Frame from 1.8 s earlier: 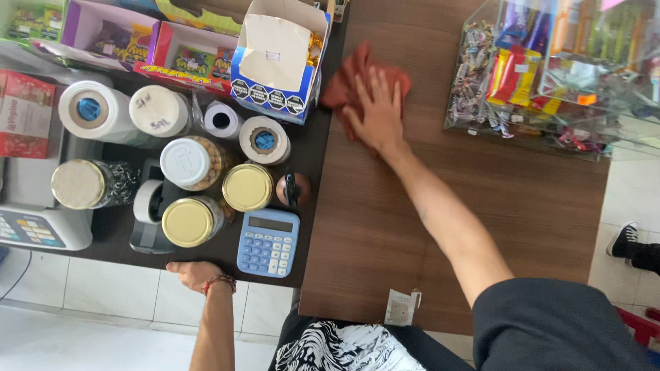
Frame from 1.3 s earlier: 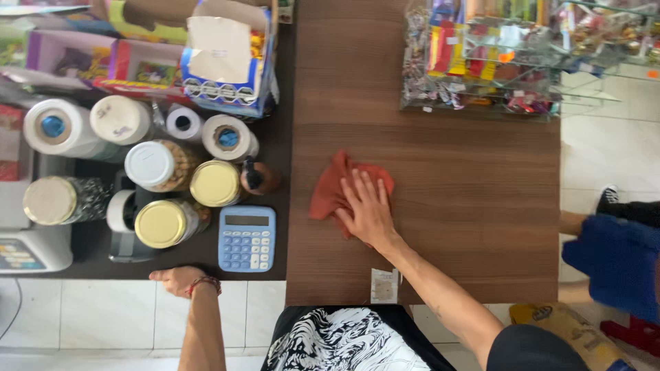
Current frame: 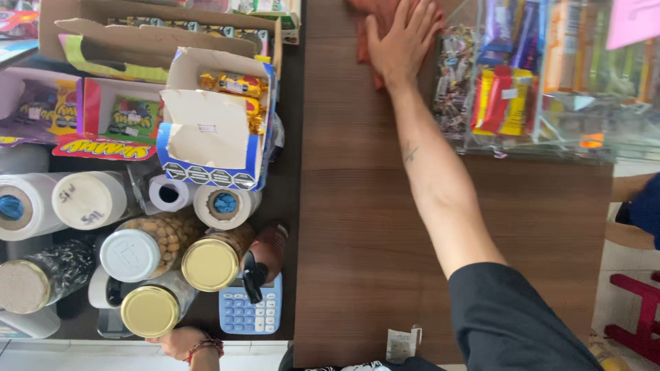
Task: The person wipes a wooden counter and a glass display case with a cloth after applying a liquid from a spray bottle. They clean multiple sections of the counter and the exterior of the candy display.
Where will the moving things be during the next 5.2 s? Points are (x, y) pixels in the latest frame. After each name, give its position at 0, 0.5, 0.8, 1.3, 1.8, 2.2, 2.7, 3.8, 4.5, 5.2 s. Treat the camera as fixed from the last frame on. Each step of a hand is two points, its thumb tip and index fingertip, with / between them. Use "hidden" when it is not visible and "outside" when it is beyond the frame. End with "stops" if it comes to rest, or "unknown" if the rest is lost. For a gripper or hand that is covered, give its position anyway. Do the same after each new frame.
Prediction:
red cleaning cloth: (390, 21) (360, 38) (340, 49) (358, 178) (389, 178) (377, 92) (398, 13) (333, 205) (567, 235) (355, 226)
left hand: (165, 335)/(137, 341) (177, 330)/(150, 337) (142, 338)/(177, 322) (136, 332)/(165, 315) (139, 332)/(168, 314) (140, 333)/(174, 323) (163, 334)/(149, 336) (140, 328)/(171, 307) (147, 321)/(136, 313) (147, 313)/(166, 299)

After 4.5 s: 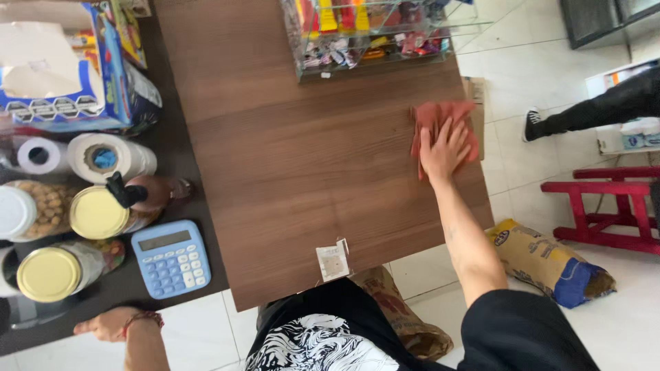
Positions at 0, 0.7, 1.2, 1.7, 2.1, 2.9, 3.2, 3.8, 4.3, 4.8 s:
red cleaning cloth: (444, 132) (263, 172) (270, 257) (369, 236) (409, 204) (425, 143) (377, 194) (406, 224) (452, 156) (427, 92)
brown spray bottle: (150, 193) (150, 193) (150, 193) (150, 193) (150, 193) (161, 199) (188, 219) (273, 267) (370, 258) (407, 285)
left hand: (86, 332)/(74, 331) (82, 322)/(106, 310) (114, 318)/(157, 315) (259, 333)/(261, 339) (226, 290)/(220, 280) (163, 181)/(133, 176) (188, 210)/(161, 206) (271, 256)/(252, 241) (355, 250)/(344, 233) (397, 285)/(380, 270)
right hand: (423, 130)/(450, 117) (251, 200)/(253, 166) (260, 274)/(261, 247) (356, 240)/(375, 222) (394, 202)/(416, 185) (403, 143)/(426, 127) (356, 198)/(376, 175) (386, 226)/(410, 209) (432, 159)/(457, 143) (408, 99)/(425, 77)

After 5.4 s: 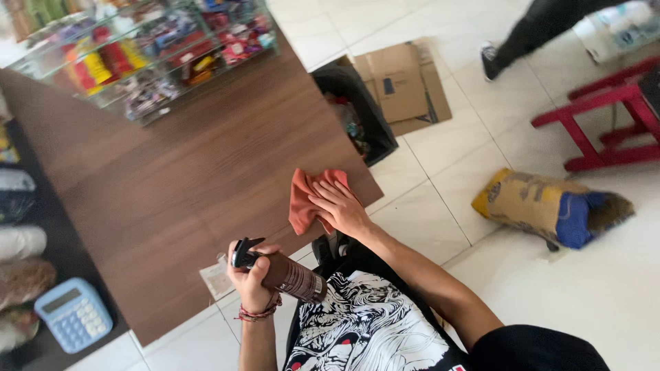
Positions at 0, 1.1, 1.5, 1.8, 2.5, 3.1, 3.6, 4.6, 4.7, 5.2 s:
red cleaning cloth: (318, 198) (538, 153) (503, 94) (521, 60) outside outside outside outside outside (273, 35)
brown spray bottle: (284, 274) (426, 162) (421, 115) (415, 69) (407, 21) (352, 49) (331, 44) (334, 14) (351, 18) (382, 50)
left hand: (265, 260)/(254, 253) (436, 118)/(427, 111) (413, 72)/(406, 71) (405, 19)/(394, 21) outside (326, 12)/(322, 24) (299, 16)/(303, 20) outside/(299, 8) outside/(320, 10) (365, 36)/(361, 46)
right hand: (315, 210)/(308, 194) (542, 151)/(535, 145) (509, 91)/(494, 84) (521, 52)/(512, 48) outside outside outside outside outside (288, 42)/(274, 37)

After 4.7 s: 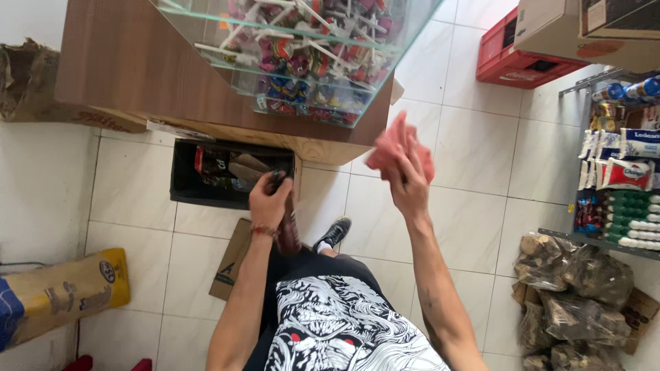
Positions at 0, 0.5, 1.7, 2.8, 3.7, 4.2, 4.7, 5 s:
red cleaning cloth: (399, 150) (325, 139) (366, 144) (228, 108) (187, 117) (338, 146) (371, 119) (365, 139)
brown spray bottle: (284, 216) (225, 219) (248, 221) (190, 233) (170, 246) (229, 227) (270, 225) (262, 224)
left hand: (291, 181)/(285, 174) (227, 193)/(227, 186) (242, 191)/(241, 185) (183, 207)/(180, 201) (163, 218)/(162, 213) (223, 195)/(223, 191) (264, 191)/(264, 187) (257, 194)/(256, 189)
right hand: (388, 165)/(396, 147) (310, 148)/(323, 139) (350, 147)/(353, 134) (218, 117)/(216, 96) (169, 126)/(163, 108) (324, 148)/(326, 133) (374, 125)/(375, 106) (354, 140)/(355, 129)

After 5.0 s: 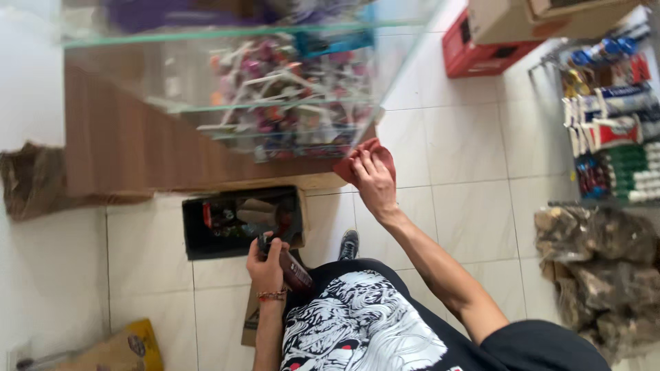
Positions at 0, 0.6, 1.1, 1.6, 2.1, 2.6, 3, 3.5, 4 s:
red cleaning cloth: (365, 163) (253, 180) (144, 149) (175, 185) (338, 179) (462, 207) (500, 256) (510, 152) (516, 83)
brown spray bottle: (288, 266) (238, 289) (193, 316) (194, 310) (257, 277) (381, 247) (401, 195) (405, 152) (406, 81)
left hand: (277, 239)/(274, 234) (229, 261)/(225, 256) (178, 292)/(177, 287) (181, 282)/(181, 277) (263, 244)/(263, 236) (382, 215)/(376, 208) (395, 159)/(388, 158) (390, 116)/(384, 119) (385, 49)/(380, 54)
right hand: (355, 166)/(353, 155) (243, 188)/(230, 176) (119, 170)/(108, 144) (163, 200)/(136, 192) (316, 190)/(304, 174) (458, 203)/(445, 203) (506, 239)/(498, 235) (510, 138)/(499, 135) (514, 67)/(504, 69)

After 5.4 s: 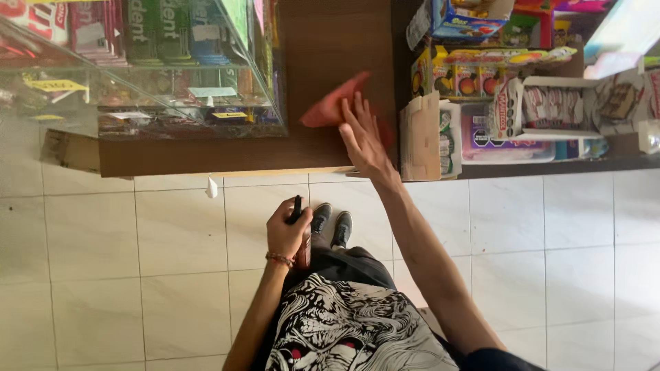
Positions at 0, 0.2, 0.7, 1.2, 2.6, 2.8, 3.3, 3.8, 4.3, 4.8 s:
red cleaning cloth: (343, 107) (340, 98) (334, 146) (332, 151) (354, 143) (351, 144) (361, 107) (335, 140) (356, 84) (366, 146)
brown spray bottle: (301, 237) (301, 264) (291, 266) (255, 266) (213, 275) (221, 274) (249, 274) (260, 271) (257, 286) (269, 261)
left hand: (310, 209)/(303, 199) (300, 231)/(293, 222) (287, 238)/(280, 229) (258, 240)/(250, 232) (213, 247)/(212, 238) (217, 249)/(216, 240) (241, 249)/(238, 242) (245, 244)/(243, 238) (242, 259)/(238, 252) (259, 234)/(255, 227)
right hand: (343, 126)/(350, 97) (316, 103)/(323, 80) (317, 159)/(319, 135) (315, 161)/(318, 141) (330, 120)/(354, 99) (329, 109)/(353, 87) (338, 94)/(348, 75) (310, 136)/(304, 119) (332, 73)/(333, 56) (349, 138)/(351, 125)

